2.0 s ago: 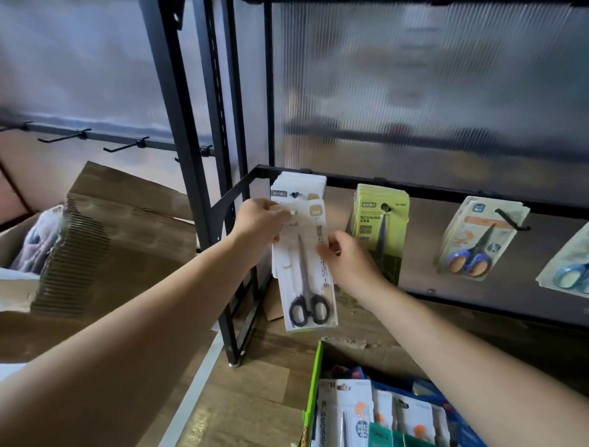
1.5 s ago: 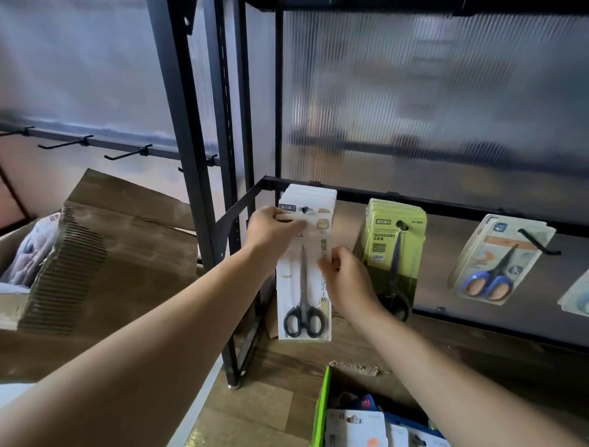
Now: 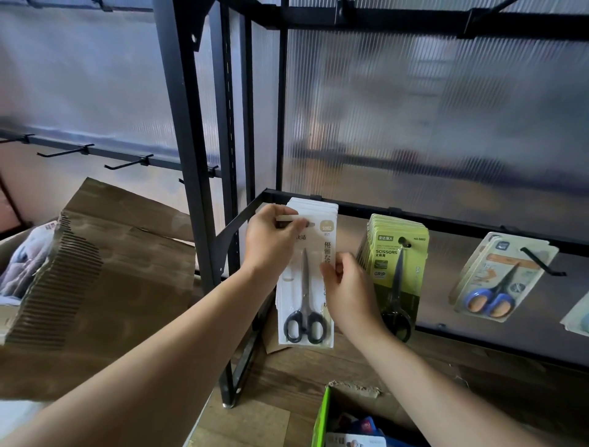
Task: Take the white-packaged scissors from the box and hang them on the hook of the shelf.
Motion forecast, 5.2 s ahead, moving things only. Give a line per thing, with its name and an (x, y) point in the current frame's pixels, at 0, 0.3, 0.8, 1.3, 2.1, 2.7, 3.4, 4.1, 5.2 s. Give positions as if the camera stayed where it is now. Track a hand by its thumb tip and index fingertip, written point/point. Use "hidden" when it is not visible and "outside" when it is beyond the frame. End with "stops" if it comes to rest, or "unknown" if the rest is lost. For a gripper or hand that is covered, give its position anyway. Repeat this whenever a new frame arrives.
white pack of gray-handled scissors: (306, 281) (304, 282) (299, 288) (302, 288) (301, 290) (302, 289) (302, 286) (303, 288) (316, 306)
left hand: (304, 218)/(298, 214) (300, 216)/(294, 213) (300, 226)/(293, 216) (305, 224)/(300, 220) (310, 223)/(305, 221) (303, 230)/(304, 226) (305, 226)/(302, 225) (309, 222)/(305, 226) (310, 217)/(305, 228)
right hand: (324, 261)/(324, 263) (320, 261)/(320, 267) (318, 263)/(317, 268) (320, 265)/(321, 268) (321, 261)/(320, 267) (320, 265)/(322, 275) (320, 262)/(319, 266) (321, 264)/(320, 266) (330, 268)/(325, 261)

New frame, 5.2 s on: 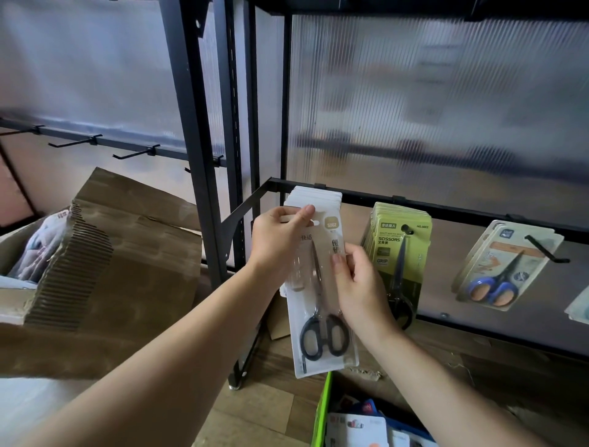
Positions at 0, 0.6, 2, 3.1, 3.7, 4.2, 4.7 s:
white pack of gray-handled scissors: (318, 290) (314, 274) (306, 255) stops
white and orange pack of black scissors: (356, 432) (356, 432) (356, 432) outside (392, 421) (451, 334) (555, 291)
left hand: (313, 204)/(308, 215) (307, 206)/(299, 202) (290, 298)/(277, 285) outside/(353, 424) (383, 372)/(370, 378) (442, 302)/(435, 289) (519, 221)/(510, 233)
right hand: (333, 255)/(328, 248) (329, 246)/(327, 238) (315, 284)/(336, 270) outside/(375, 429) (410, 366)/(419, 343) (445, 314)/(446, 315) (536, 278)/(534, 276)

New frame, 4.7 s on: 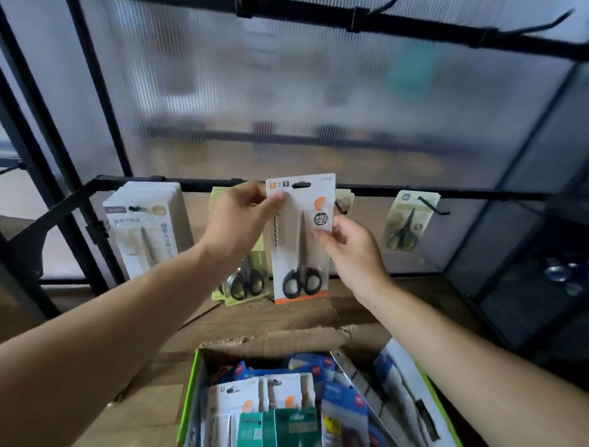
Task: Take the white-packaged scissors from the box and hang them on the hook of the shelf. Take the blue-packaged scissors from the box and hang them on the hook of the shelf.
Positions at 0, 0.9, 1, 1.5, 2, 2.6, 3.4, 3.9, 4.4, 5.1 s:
white and orange pack of black scissors: (301, 240) (536, 257) (556, 260) (561, 266) (532, 249) (514, 225) (488, 251) stops
red scissors in blue-topped clear pack: (344, 419) (344, 419) (344, 419) (344, 419) (344, 419) (344, 419) (344, 419) (344, 419) (344, 419) outside
green pack of mint-handled scissors: (296, 430) (296, 430) (296, 430) (296, 430) (296, 430) (296, 430) (296, 430) (296, 430) outside outside
left hand: (285, 190)/(284, 200) (524, 210)/(529, 190) (550, 220)/(555, 196) (560, 229)/(554, 211) (526, 234)/(520, 210) (511, 247)/(502, 213) (294, 340)/(284, 308) (233, 405)/(236, 381) (266, 424)/(259, 410) (303, 444)/(292, 439)
right hand: (316, 230)/(315, 229) (553, 239)/(547, 234) (570, 240)/(564, 236) (566, 238)/(555, 239) (535, 227)/(526, 227) (493, 242)/(499, 242) (321, 336)/(326, 331) (255, 441)/(260, 422) (286, 406)/(282, 396) outside

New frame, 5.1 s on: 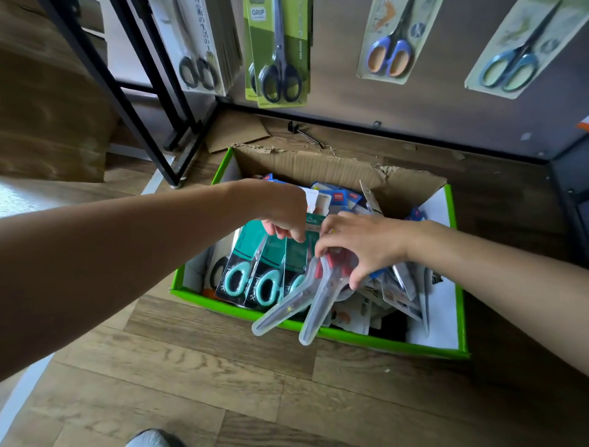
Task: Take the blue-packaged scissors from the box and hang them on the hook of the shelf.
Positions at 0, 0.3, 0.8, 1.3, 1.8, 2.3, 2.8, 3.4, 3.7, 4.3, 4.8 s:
red scissors in blue-topped clear pack: (331, 277) (335, 246) (331, 193) (357, 154) outside outside outside outside outside outside outside
left hand: (304, 235)/(297, 233) (322, 229)/(314, 232) (315, 224)/(327, 207) (366, 129)/(365, 144) outside unknown
right hand: (347, 289)/(317, 257) (343, 254)/(321, 227) (367, 173)/(372, 148) (377, 108)/(384, 93) outside unknown

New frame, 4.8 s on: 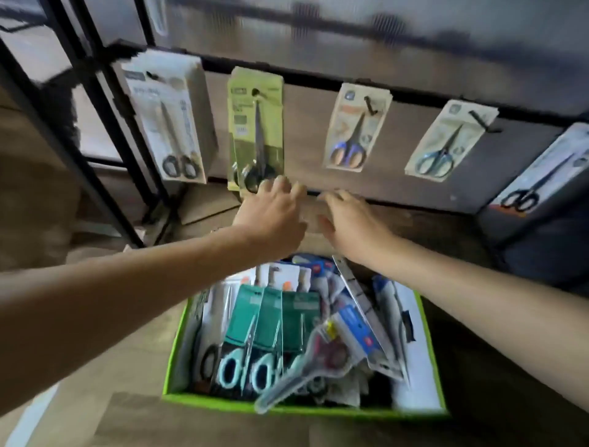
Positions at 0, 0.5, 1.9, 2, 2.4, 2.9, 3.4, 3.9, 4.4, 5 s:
red scissors in blue-topped clear pack: (322, 355) (328, 353) (287, 195) (269, 171) (163, 28) outside outside outside outside outside
left hand: (307, 220)/(301, 187) (347, 341)/(323, 306) (278, 151)/(281, 147) (261, 120)/(263, 114) outside outside outside outside outside (299, 238)/(290, 214)
right hand: (322, 218)/(320, 203) (342, 313)/(343, 294) (303, 149)/(308, 151) (288, 122)/(292, 123) outside outside outside outside outside (309, 242)/(317, 237)

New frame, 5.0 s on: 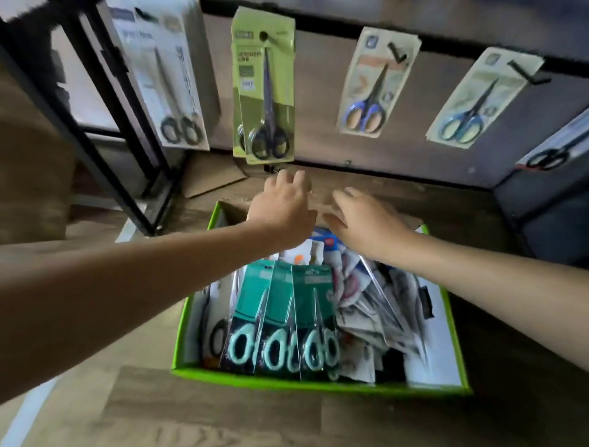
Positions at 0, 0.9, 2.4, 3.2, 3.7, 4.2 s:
green pack of mint-handled scissors: (316, 323) (343, 303) hidden outside hidden outside
left hand: (314, 207)/(305, 182) (319, 251)/(317, 251) unknown
right hand: (325, 212)/(333, 208) (326, 253)/(324, 248) outside outside outside outside

